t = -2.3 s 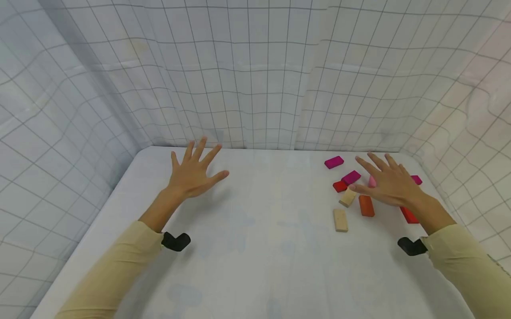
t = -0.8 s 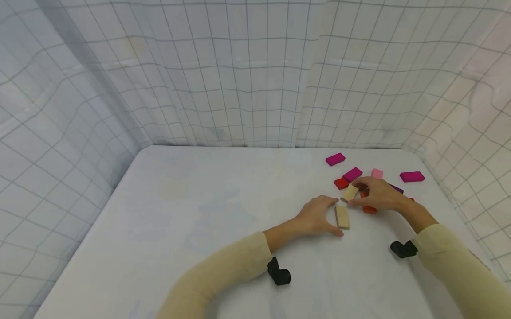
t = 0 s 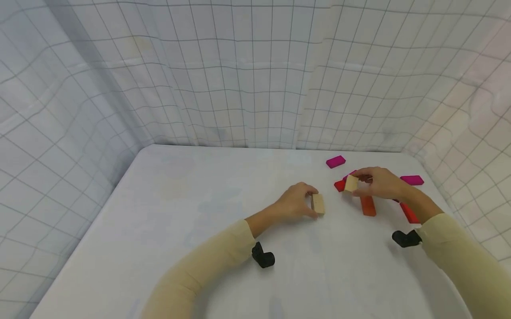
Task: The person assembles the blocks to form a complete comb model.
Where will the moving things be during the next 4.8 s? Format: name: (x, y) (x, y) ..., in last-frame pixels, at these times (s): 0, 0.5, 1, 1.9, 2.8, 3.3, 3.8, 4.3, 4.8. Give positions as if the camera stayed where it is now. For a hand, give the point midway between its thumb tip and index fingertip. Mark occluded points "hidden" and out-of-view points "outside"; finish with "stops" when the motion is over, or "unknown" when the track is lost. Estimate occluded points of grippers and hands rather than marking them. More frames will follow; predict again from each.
plain wooden block: (319, 204) (276, 185) (275, 187) (278, 186) (281, 182) stops
plain wooden block: (351, 183) (308, 167) (289, 163) (281, 167) stops
left hand: (309, 204) (268, 186) (267, 186) (267, 187) (271, 183) (271, 183) (272, 172) stops
right hand: (342, 185) (301, 167) (282, 162) (277, 164) (276, 164) (276, 164) (289, 157) (321, 156) (342, 171)

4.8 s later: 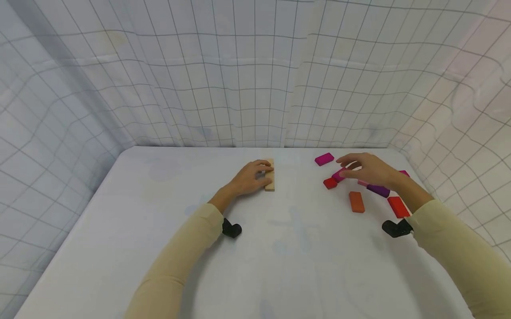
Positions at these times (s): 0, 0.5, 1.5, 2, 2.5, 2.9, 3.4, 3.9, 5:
orange block: (357, 202) (357, 202) (352, 200) (337, 195) (314, 191) (294, 192) (276, 198) (275, 198) (271, 196)
right hand: (330, 169) (344, 192) (343, 200) (329, 195) (305, 190) (285, 191) (267, 197) (268, 197) (264, 197)

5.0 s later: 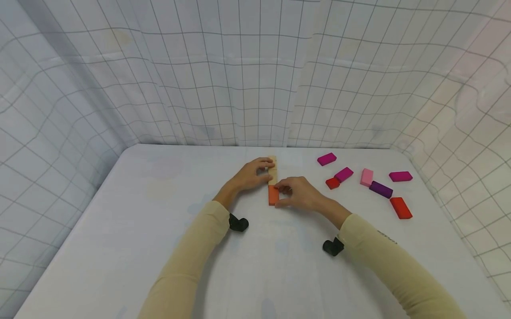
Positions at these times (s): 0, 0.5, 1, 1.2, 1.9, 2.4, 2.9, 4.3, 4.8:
small red square block: (332, 183) (332, 183) (332, 183) (332, 183) (330, 183) (326, 184) (311, 189) (276, 210) (275, 210)
right hand: (266, 196) (279, 191) (312, 182) (318, 182) (320, 182) (317, 184) (302, 189) (266, 210) (268, 210)

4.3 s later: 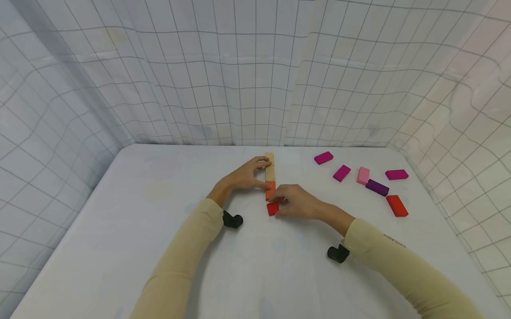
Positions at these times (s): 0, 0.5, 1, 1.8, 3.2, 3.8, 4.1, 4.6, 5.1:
right hand: (263, 209) (266, 209) (265, 208) (265, 206) (306, 168) (316, 153) (317, 158) (317, 158) (308, 157)

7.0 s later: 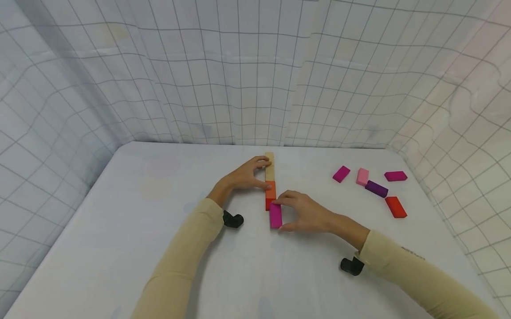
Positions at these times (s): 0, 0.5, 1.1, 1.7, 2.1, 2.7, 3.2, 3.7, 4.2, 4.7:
right hand: (267, 217) (267, 224) (264, 225) (264, 224) (274, 220) (294, 194) (322, 173) (331, 172) (332, 174) (323, 174)

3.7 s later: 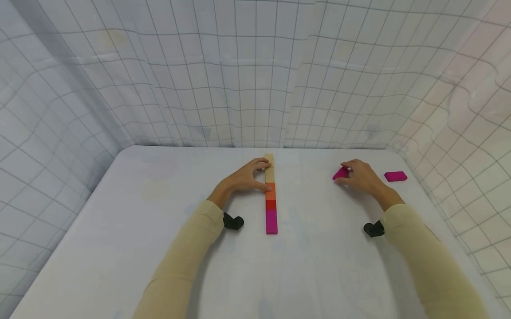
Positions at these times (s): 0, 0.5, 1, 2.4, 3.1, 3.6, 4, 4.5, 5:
magenta block: (341, 174) (341, 174) (333, 176) (290, 203) (276, 233) (275, 248) stops
right hand: (330, 173) (331, 174) (323, 175) (278, 205) (263, 236) (262, 251) stops

